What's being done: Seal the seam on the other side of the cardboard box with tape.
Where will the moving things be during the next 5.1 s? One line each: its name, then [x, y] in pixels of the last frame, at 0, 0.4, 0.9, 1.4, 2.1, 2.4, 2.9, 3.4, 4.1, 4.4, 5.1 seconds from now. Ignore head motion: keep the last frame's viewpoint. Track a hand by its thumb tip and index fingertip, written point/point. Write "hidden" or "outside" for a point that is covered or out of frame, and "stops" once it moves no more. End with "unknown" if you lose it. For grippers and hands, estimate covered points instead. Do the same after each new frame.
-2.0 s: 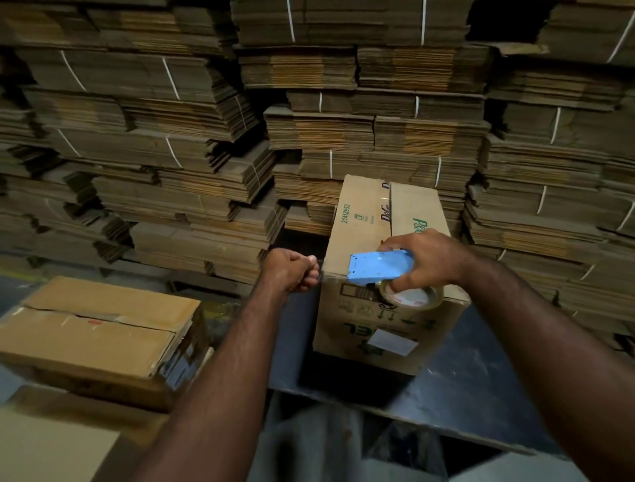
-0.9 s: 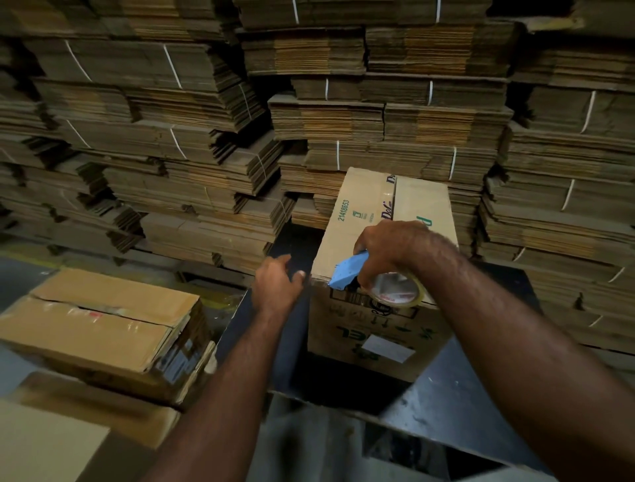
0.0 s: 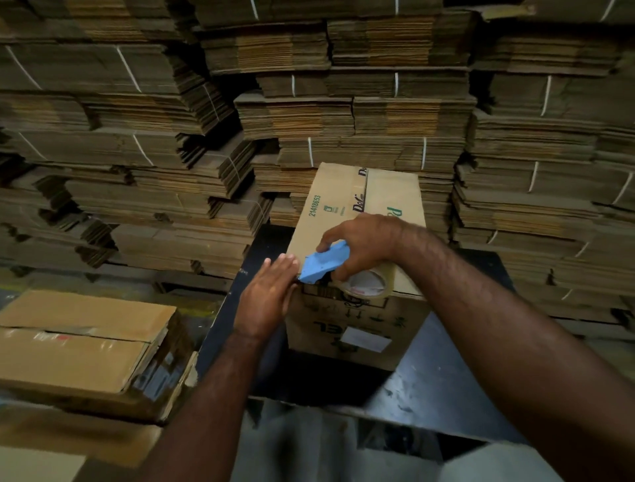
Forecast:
blue tape dispenser with clear tape roll: [345, 272] [375, 272] [348, 272] [376, 272] [399, 282] [396, 284] [420, 291] [450, 302] [471, 312] [485, 317] [453, 312]
left hand: [293, 286]/[296, 262] [293, 283]/[296, 256] [293, 277]/[294, 257] [292, 285]/[296, 259] [305, 299]/[317, 260] [329, 301]/[338, 263] [329, 298]/[340, 263] [336, 313]/[360, 273] [363, 316]/[379, 276] [378, 311]/[381, 270] [397, 314]/[417, 284]
right hand: [336, 278]/[320, 251] [361, 278]/[341, 252] [335, 271]/[324, 249] [365, 277]/[350, 249] [384, 284]/[368, 256] [378, 285]/[365, 260] [407, 297]/[388, 265] [444, 305]/[420, 265] [471, 318]/[448, 273] [482, 325]/[462, 280] [443, 315]/[450, 292]

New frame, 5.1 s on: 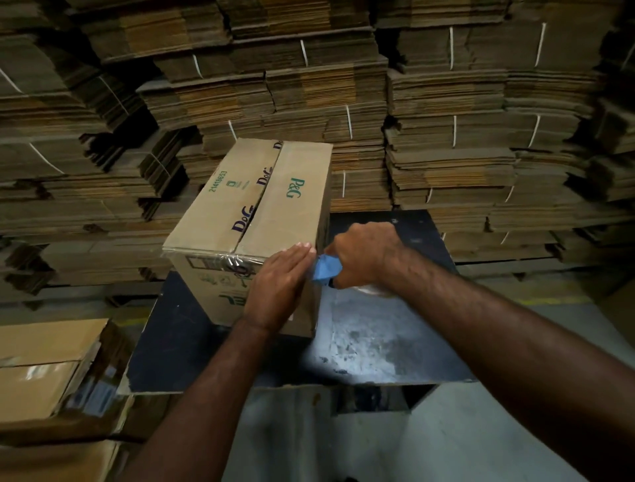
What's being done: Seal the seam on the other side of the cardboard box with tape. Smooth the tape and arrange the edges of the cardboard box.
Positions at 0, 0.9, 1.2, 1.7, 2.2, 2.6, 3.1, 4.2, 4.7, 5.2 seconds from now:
blue tape dispenser with clear tape roll: [349, 272] [428, 338] [422, 332] [415, 334] stops
left hand: [298, 284]/[311, 251] [297, 286]/[314, 247] [304, 285]/[323, 245] [258, 274]/[259, 264] [150, 255]/[178, 266] [170, 256]/[174, 263] [159, 271]/[170, 276] [146, 248]/[166, 228] [180, 253]/[171, 219] [189, 252]/[196, 226]
right hand: [331, 277]/[341, 254] [397, 325]/[408, 332] [395, 326]/[410, 323] [329, 226]/[323, 222] [172, 250]/[176, 229] [157, 250]/[163, 251] [162, 257]/[171, 257] [186, 249]/[189, 232] [192, 257]/[187, 233] [203, 256]/[208, 234]

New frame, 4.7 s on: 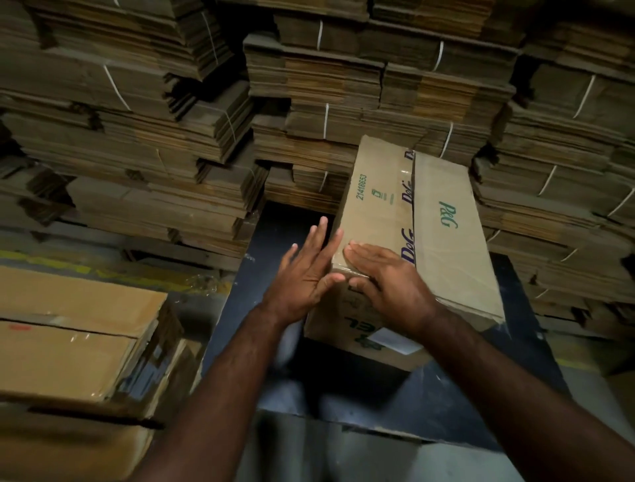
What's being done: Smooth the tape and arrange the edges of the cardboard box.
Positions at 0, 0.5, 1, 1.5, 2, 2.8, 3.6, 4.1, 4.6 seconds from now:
left hand: [341, 272]/[336, 228] [348, 273]/[352, 240] [354, 281]/[360, 250] [371, 281]/[376, 253] [401, 286]/[401, 257] [435, 295]/[423, 261] [507, 316]/[495, 286] [505, 328]/[498, 284] [503, 312]/[500, 287]
right hand: [352, 279]/[346, 248] [362, 280]/[365, 253] [379, 284]/[387, 260] [397, 292]/[402, 263] [425, 298]/[431, 272] [463, 306]/[466, 277] [528, 310]/[498, 314] [510, 309]/[505, 311] [528, 293]/[518, 302]

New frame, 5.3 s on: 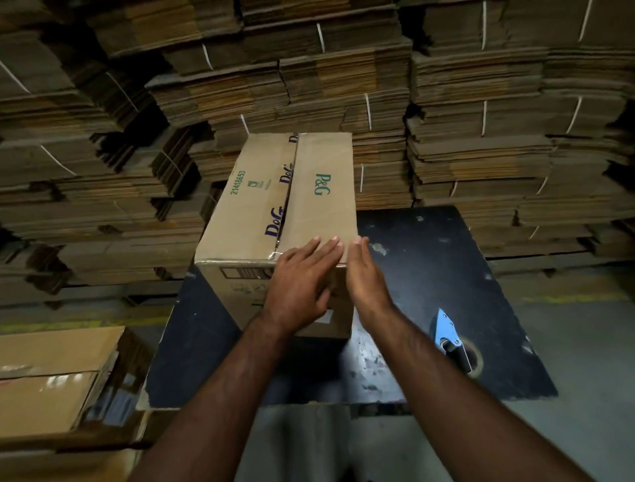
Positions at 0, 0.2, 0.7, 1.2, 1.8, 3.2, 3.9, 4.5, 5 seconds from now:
brown P&G Ariel cardboard box: [284, 233] [284, 233] [278, 231] [279, 232] [279, 234] [259, 250] [274, 232] [304, 253] [293, 277]
left hand: [330, 288]/[340, 242] [325, 280]/[328, 242] [316, 276]/[323, 241] [303, 280]/[314, 249] [187, 232]/[185, 220] [259, 216]/[251, 210] [224, 236]/[193, 218] [266, 206]/[248, 195] [279, 320]/[269, 268]
right hand: [357, 237]/[366, 234] [355, 259]/[368, 243] [362, 245]/[366, 239] [346, 231]/[348, 235] [338, 232]/[363, 225] [270, 190]/[275, 207] [262, 161]/[271, 157] [349, 198]/[361, 193] [318, 278]/[327, 253]

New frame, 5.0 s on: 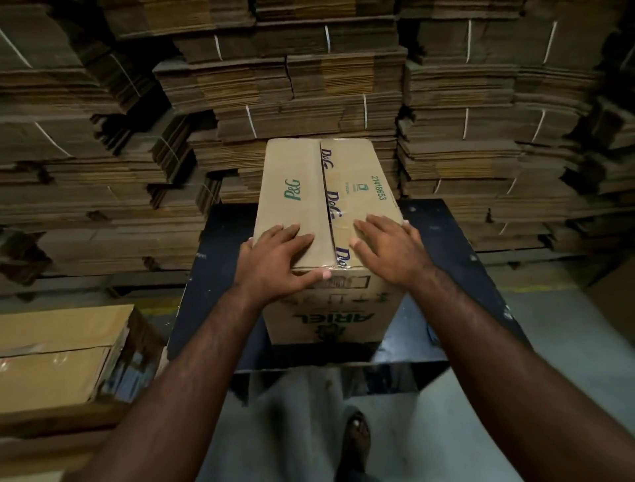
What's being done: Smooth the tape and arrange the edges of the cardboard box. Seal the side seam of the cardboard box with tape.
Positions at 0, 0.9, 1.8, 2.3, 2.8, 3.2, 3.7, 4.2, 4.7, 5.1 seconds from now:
brown P&G Ariel cardboard box: [325, 242] [329, 220] [329, 216] [326, 229] stops
blue tape dispenser with clear tape roll: [447, 309] [447, 309] [449, 296] [466, 231] [340, 336] [324, 362] [329, 335] [331, 246] [327, 227] [317, 229]
left hand: [328, 269]/[310, 231] [361, 246]/[356, 226] [350, 245]/[348, 223] [355, 216]/[357, 225] [292, 249]/[305, 293] [289, 274]/[294, 316] [298, 275]/[299, 290] [257, 224]/[264, 242] [237, 226]/[245, 240] [238, 229]/[242, 243]
right hand: [356, 237]/[358, 220] [436, 231]/[433, 228] [444, 298]/[453, 289] [476, 203]/[469, 213] [344, 286]/[331, 296] [336, 303]/[316, 325] [306, 331]/[323, 291] [325, 252]/[315, 207] [315, 232]/[307, 203] [301, 239]/[297, 211]

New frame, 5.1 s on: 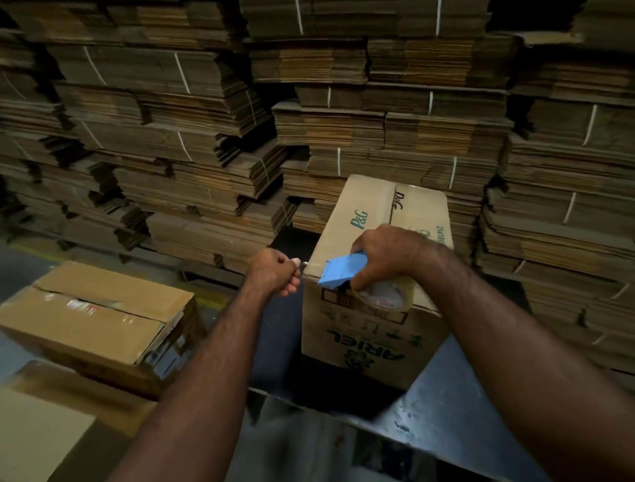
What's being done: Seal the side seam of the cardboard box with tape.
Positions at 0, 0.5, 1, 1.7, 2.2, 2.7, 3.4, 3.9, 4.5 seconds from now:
brown P&G Ariel cardboard box: [377, 278] [377, 278] [373, 276] [369, 271] stops
blue tape dispenser with clear tape roll: [367, 281] [362, 283] [359, 278] [382, 274] [382, 276] [417, 286] [456, 295] [454, 302] [488, 323]
left hand: [297, 259]/[297, 272] [300, 272]/[298, 277] [303, 294]/[316, 267] [303, 285]/[308, 258] [327, 299]/[337, 265] [326, 297]/[335, 264] [338, 300]/[355, 265] [375, 319]/[391, 279] [413, 336]/[431, 297]
right hand: [349, 287]/[354, 258] [341, 285]/[339, 252] [337, 281]/[335, 249] [364, 281]/[356, 256] [366, 279]/[359, 256] [399, 291]/[389, 267] [437, 302]/[425, 272] [438, 305]/[425, 275] [474, 326]/[458, 291]

